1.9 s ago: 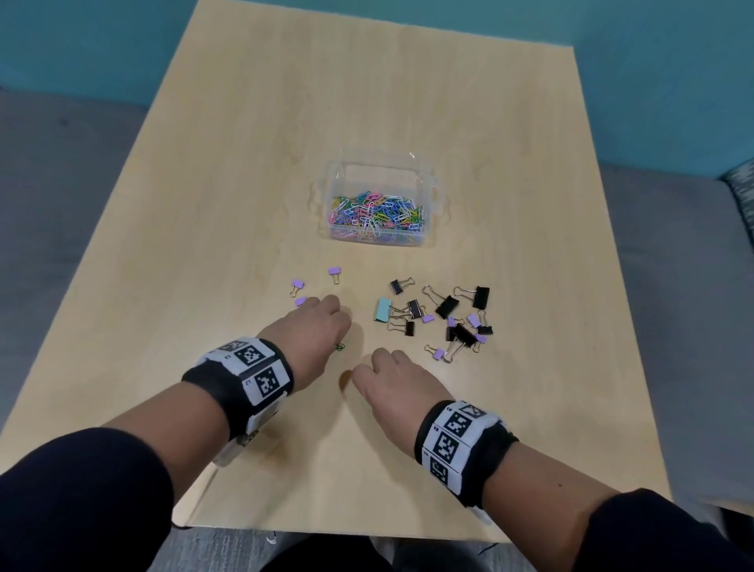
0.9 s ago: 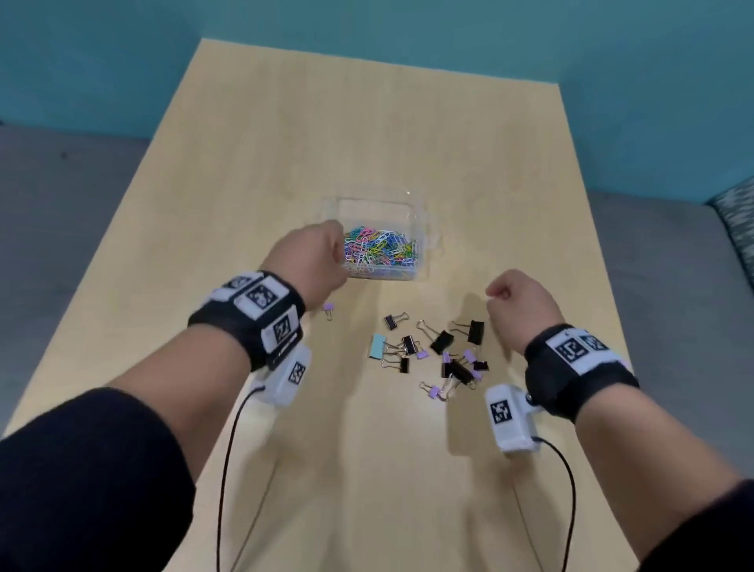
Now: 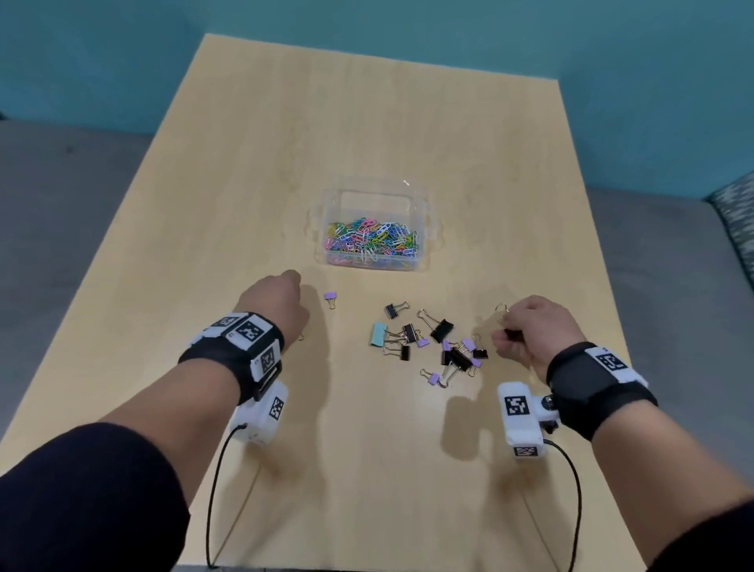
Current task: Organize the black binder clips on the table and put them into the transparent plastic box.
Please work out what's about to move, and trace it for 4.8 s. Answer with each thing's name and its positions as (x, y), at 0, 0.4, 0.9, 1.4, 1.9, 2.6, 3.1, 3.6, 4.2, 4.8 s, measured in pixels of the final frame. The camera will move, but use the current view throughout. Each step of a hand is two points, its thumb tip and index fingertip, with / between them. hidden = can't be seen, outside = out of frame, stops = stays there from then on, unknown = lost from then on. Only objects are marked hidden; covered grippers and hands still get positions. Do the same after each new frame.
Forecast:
large black binder clip: (512, 334) (505, 322) (495, 309) (486, 296) (402, 205) (370, 197) stops
small purple binder clip: (330, 296) (330, 296) (330, 296) (330, 296) (331, 296) (333, 295) hidden hidden (338, 334) hidden
left hand: (289, 309)/(290, 302) (261, 301)/(273, 305) (312, 318)/(283, 327) (304, 297)/(296, 309) (343, 186)/(346, 183) (347, 297)/(330, 284) (325, 313)/(333, 308) (330, 330)/(337, 329) (346, 325)/(356, 310) (383, 343)/(377, 322)
right hand: (511, 324)/(509, 320) (483, 349)/(493, 345) (492, 349)/(486, 340) (485, 307)/(488, 302) (395, 193)/(404, 184) (471, 326)/(455, 315) (479, 344)/(478, 343) (468, 354)/(459, 349) (498, 352)/(489, 335) (472, 363)/(472, 361)

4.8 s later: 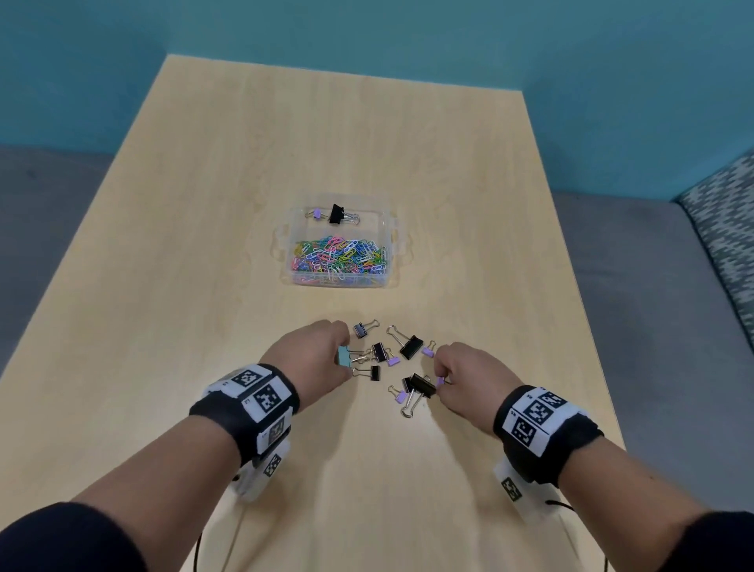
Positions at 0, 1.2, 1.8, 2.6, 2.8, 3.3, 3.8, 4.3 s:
large black binder clip: (411, 347) (411, 347) (411, 347) (411, 347) (411, 347) (423, 337) (366, 205) hidden
small black binder clip: (360, 330) (360, 330) (367, 324) hidden hidden hidden (318, 211) (318, 211)
small black binder clip: (379, 351) (379, 351) (379, 351) (375, 340) (346, 286) (346, 252) (346, 222) (346, 222)
light blue binder clip: (344, 356) (317, 228) stops
small purple binder clip: (441, 381) (367, 215) stops
left hand: (351, 365)/(345, 343) (334, 279)/(343, 278) (364, 319)/(359, 319) (375, 342)/(371, 336) (349, 291)/(347, 285) (332, 203)/(323, 188) (371, 376)/(371, 363) (370, 372)/(370, 367)
right hand: (443, 380)/(442, 378) (428, 277)/(421, 270) (443, 348)/(434, 344) (459, 345)/(446, 334) (432, 329)/(431, 330) (421, 339)/(432, 334) (364, 211)/(377, 206) (393, 241)/(386, 233)

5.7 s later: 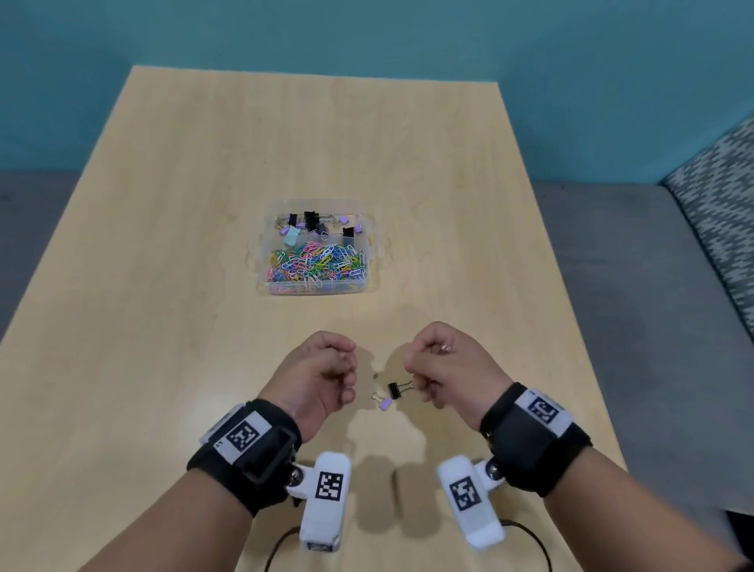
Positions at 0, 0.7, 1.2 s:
small black binder clip: (395, 390) (408, 331) hidden
small purple binder clip: (385, 403) (388, 399) (319, 285)
left hand: (349, 371)/(351, 348) (380, 395)/(376, 391) (321, 287)/(308, 285)
right hand: (405, 358)/(417, 355) (409, 337)/(414, 335) (324, 219)/(334, 207)

